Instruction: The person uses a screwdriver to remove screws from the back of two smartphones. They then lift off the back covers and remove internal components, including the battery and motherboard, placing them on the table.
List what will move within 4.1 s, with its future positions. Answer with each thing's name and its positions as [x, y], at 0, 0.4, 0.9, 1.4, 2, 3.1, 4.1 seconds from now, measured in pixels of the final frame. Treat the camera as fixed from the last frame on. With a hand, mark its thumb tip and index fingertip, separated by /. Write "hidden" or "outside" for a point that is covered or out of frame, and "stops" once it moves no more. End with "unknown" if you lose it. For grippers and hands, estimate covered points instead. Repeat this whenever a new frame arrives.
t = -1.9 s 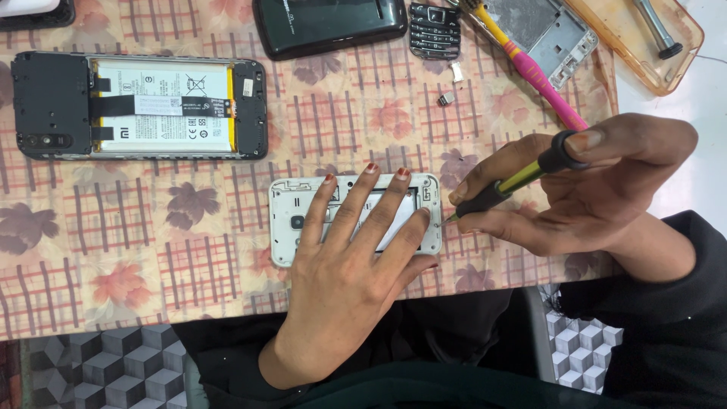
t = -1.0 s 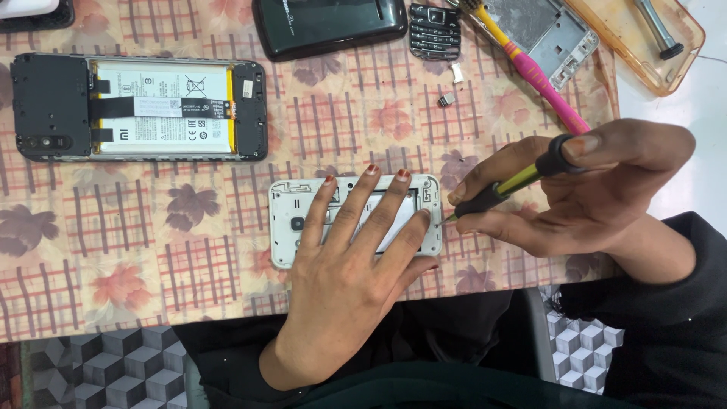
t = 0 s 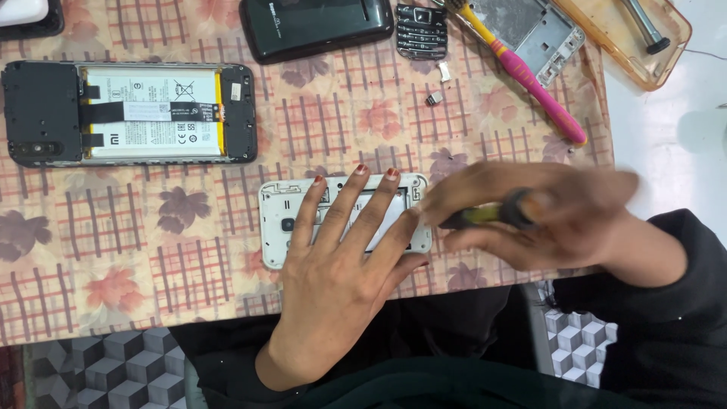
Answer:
green and black precision screwdriver: [485, 214] [487, 231] [535, 73] [526, 86] [505, 199] [495, 201] [486, 262]
right hand: [472, 244]/[491, 200] [469, 254]/[511, 209] [500, 111]/outside [492, 123]/[565, 16] [540, 191]/[483, 228] [533, 190]/[474, 217] [479, 263]/[480, 242]

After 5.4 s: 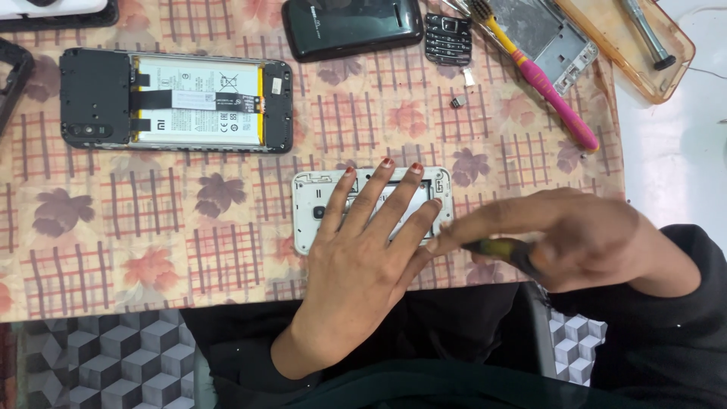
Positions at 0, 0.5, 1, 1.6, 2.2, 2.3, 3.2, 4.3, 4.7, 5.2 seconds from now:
green and black precision screwdriver: [496, 249] [507, 176] [400, 73] [480, 36] [521, 50] [520, 54] [496, 75] [503, 74] [501, 74] [501, 62]
white smartphone with open back: [373, 210] [373, 210] [374, 206] [406, 214] [317, 204] [303, 206] [301, 206] [313, 189] [210, 159] [101, 121]
left hand: [437, 250]/[434, 205] [371, 268]/[351, 228] [315, 259]/[297, 221] [359, 270]/[338, 237] [291, 270]/[236, 250] [270, 268]/[220, 254] [308, 260]/[264, 191] [317, 259]/[272, 157] [178, 191]/[161, 145] unknown
right hand: [515, 284]/[477, 244] [489, 211]/[535, 123] [392, 126]/outside [450, 76]/outside [503, 88]/outside [504, 93]/outside [482, 108]/[531, 7] [489, 105]/[543, 15] [489, 109]/[544, 22] [488, 98]/[538, 1]

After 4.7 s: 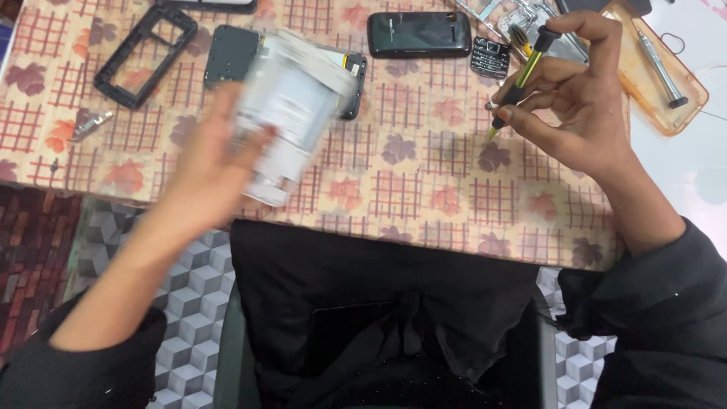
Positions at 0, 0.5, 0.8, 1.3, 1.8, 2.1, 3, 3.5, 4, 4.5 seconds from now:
green and black precision screwdriver: [521, 81] [523, 73] [521, 73] [533, 75] [503, 118] [507, 140] [496, 164] [489, 169] [490, 160] [502, 146]
white smartphone with open back: [290, 117] [224, 77] [182, 52] [106, 5] [106, 5] [106, 5] hidden hidden hidden hidden
black Mi smartphone with exposed battery: [284, 73] [284, 73] [284, 73] [283, 73] [375, 158] stops
right hand: [510, 110]/[556, 42] [511, 102]/[554, 28] [509, 101]/[551, 30] [521, 99]/[576, 25] [494, 133]/[550, 69] [486, 156]/[552, 103] [478, 180]/[541, 139] [473, 194]/[510, 145] [464, 194]/[518, 127] [473, 183]/[529, 106]

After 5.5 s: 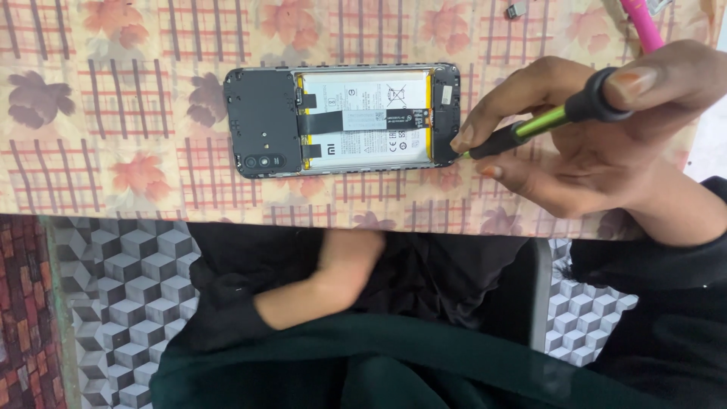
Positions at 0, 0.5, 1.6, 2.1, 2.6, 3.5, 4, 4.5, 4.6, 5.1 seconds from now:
green and black precision screwdriver: [537, 125] [531, 123] [528, 123] [530, 118] [532, 149] [534, 150] [530, 143] [532, 142] [522, 145] [522, 147]
left hand: [369, 231]/[373, 215] [324, 248]/[333, 221] [323, 173]/[320, 142] [322, 172]/[317, 144] [322, 172]/[318, 146] [329, 171]/[322, 150] [328, 179]/[323, 161] [356, 208]/[356, 196] [359, 213]/[360, 203] [371, 271]/[374, 252]
right hand: [524, 169]/[496, 118] [496, 162]/[586, 72] [488, 159]/[575, 72] [496, 158]/[604, 74] [530, 161]/[581, 122] [497, 173]/[603, 123] [507, 170]/[572, 125] [505, 171]/[579, 118] [508, 176]/[574, 127] [507, 170]/[576, 113]

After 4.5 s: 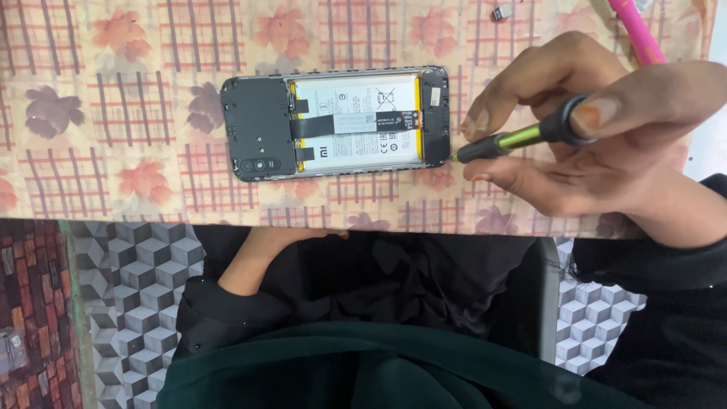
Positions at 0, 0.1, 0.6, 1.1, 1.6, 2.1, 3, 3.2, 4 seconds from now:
green and black precision screwdriver: [517, 139] [506, 142] [507, 144] [541, 99] [564, 64] [552, 45] [472, 78] [476, 84] [446, 117]
left hand: [358, 212]/[358, 201] [361, 217]/[362, 207] [372, 274]/[375, 256] [427, 178]/[436, 159] [428, 163]/[429, 148] [427, 152]/[442, 131] [437, 172]/[438, 130] [432, 175]/[428, 124] [423, 174]/[421, 127]
right hand: [495, 170]/[557, 113] [497, 174]/[551, 121] [496, 169]/[553, 108] [527, 115]/[615, 40] [530, 85]/outside [526, 69]/outside [463, 134]/[444, 104] [464, 140]/[455, 122] [456, 163]/[449, 145]

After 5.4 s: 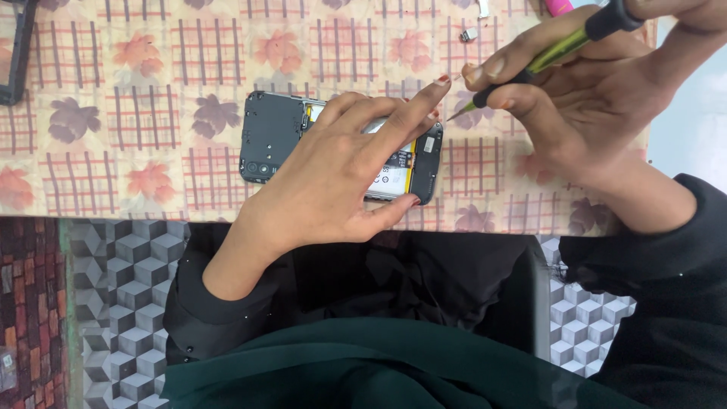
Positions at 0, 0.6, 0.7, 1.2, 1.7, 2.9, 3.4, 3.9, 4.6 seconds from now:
green and black precision screwdriver: [545, 61] [522, 70] [521, 70] [508, 84] [506, 78] [445, 86] [439, 94] [443, 98] hidden
left hand: [410, 200]/[434, 86] [425, 214]/[429, 86] [426, 215]/[430, 85] [427, 212]/[424, 79] [424, 215]/[421, 75] [423, 216]/[417, 71] [428, 220]/[425, 77] [430, 223]/[429, 80] [429, 221]/[431, 82]
right hand: [509, 78]/outside [483, 82]/outside [476, 83]/outside [501, 88]/[569, 12] [509, 78]/[584, 11] [456, 122]/[449, 106] [456, 129]/[445, 102] [453, 132]/[444, 106] [459, 128]/[438, 107]

